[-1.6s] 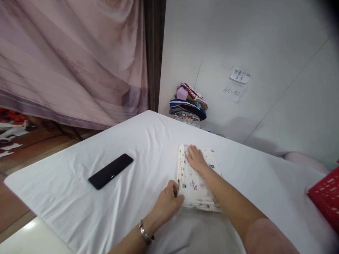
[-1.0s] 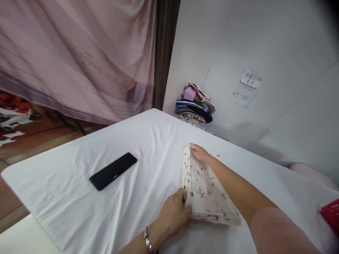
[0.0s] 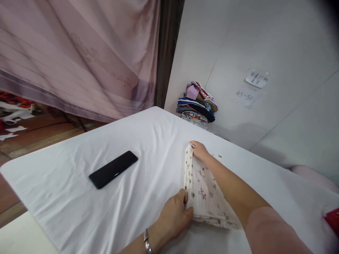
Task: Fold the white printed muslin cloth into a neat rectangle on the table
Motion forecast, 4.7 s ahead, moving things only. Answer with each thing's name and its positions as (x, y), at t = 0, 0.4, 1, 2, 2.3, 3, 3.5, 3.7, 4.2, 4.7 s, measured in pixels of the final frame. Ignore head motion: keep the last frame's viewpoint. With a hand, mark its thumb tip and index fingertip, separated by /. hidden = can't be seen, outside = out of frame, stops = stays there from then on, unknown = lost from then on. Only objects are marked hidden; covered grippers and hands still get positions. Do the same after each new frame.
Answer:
white printed muslin cloth: (208, 191) (207, 192) (204, 190) (207, 186) (207, 186) (191, 189) (189, 188) (191, 192) (198, 206) (198, 216)
left hand: (187, 208)/(186, 205) (186, 208)/(186, 204) (186, 207)/(185, 204) (186, 206)/(184, 203) (186, 205)/(184, 202) (161, 172)/(157, 171) (157, 172)/(154, 167) (162, 166)/(159, 160) (177, 160)/(176, 154) (173, 191)/(170, 190)
right hand: (193, 148)/(188, 143) (191, 148)/(188, 143) (185, 156)/(187, 148) (203, 162)/(206, 154) (208, 166)/(211, 158) (218, 236)/(212, 212) (220, 178)/(219, 170) (225, 195)/(222, 185) (242, 238)/(241, 211) (192, 201)/(192, 183)

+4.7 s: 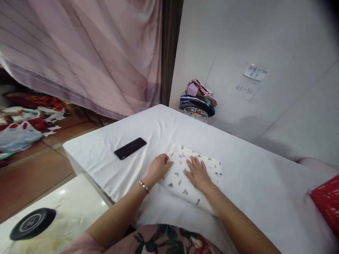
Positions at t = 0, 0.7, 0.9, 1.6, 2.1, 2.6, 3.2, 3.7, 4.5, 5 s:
left hand: (171, 162)/(169, 162) (165, 163)/(168, 164) (168, 165)/(168, 165) (164, 163)/(163, 164) (167, 160)/(166, 160) (167, 159)/(166, 162) (157, 178)/(156, 181) (164, 167)/(164, 168) (169, 154)/(167, 160) (169, 160)/(166, 162)

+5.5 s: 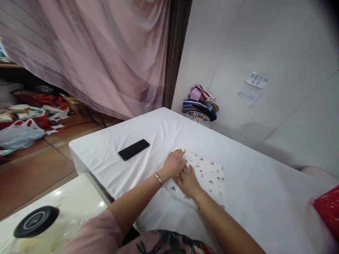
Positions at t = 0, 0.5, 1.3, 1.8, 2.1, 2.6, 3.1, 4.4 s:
white printed muslin cloth: (198, 180) (192, 184) (192, 181) (191, 181) (193, 181) (192, 181) (192, 180) (200, 161)
left hand: (184, 161)/(184, 154) (177, 155)/(179, 150) (179, 146)/(181, 148) (179, 146)/(179, 147) (191, 152)/(192, 151) (192, 153)/(193, 153) (191, 156)/(193, 150) (186, 173)/(192, 171)
right hand: (174, 177)/(173, 167) (186, 169)/(182, 163) (201, 159)/(201, 159) (205, 159)/(208, 165) (206, 160)/(208, 162) (206, 163)/(208, 163) (209, 165)/(210, 164) (223, 187)/(215, 178)

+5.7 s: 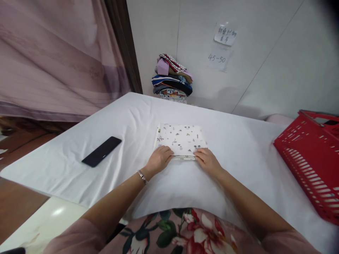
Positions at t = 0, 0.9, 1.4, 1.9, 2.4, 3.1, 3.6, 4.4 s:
left hand: (173, 156)/(174, 156) (161, 157)/(163, 157) (172, 157)/(173, 153) (173, 153)/(171, 155) (174, 159)/(173, 154) (174, 155)/(172, 155) (166, 159)/(168, 152) (160, 157)/(162, 154)
right hand: (197, 156)/(193, 155) (205, 159)/(200, 155) (195, 158)/(191, 154) (193, 154)/(191, 153) (193, 159)/(191, 154) (194, 155)/(191, 153) (196, 158)/(192, 153) (204, 159)/(201, 153)

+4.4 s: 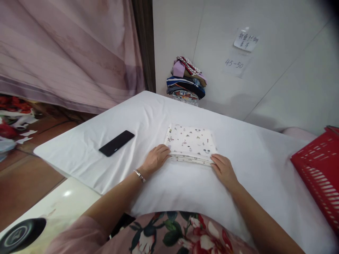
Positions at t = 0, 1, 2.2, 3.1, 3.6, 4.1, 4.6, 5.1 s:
white printed muslin cloth: (191, 145) (190, 145) (194, 145) (192, 146) (185, 149) stops
left hand: (170, 156)/(172, 153) (183, 146)/(180, 139) (175, 145)/(177, 139) (168, 129)/(168, 128) (167, 128)/(169, 127) (166, 129)/(168, 126) (166, 129)/(168, 126) (167, 129)/(170, 128)
right hand: (213, 165)/(210, 158) (200, 158)/(199, 149) (175, 132)/(176, 127) (178, 133)/(175, 129) (173, 123)/(173, 126) (170, 126)/(175, 129) stops

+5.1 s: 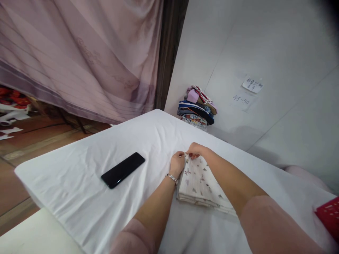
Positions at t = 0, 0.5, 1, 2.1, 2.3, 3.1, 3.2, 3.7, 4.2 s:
white printed muslin cloth: (202, 186) (202, 186) (202, 186) (201, 186) (203, 185) (209, 181) stops
left hand: (183, 156)/(185, 154) (182, 159)/(185, 155) (183, 159)/(185, 156) (182, 157)/(183, 155) (182, 156)/(182, 153) (185, 152)/(184, 152) (185, 153)/(183, 151) (183, 153)/(183, 150) (189, 166)/(182, 158)
right hand: (185, 155)/(189, 157) (185, 153)/(188, 156) (188, 155)/(189, 157) (186, 152)/(185, 154) (192, 152)/(188, 151) (186, 164)/(184, 153) (184, 167)/(184, 156) (183, 192)/(180, 185) (241, 191)/(240, 185)

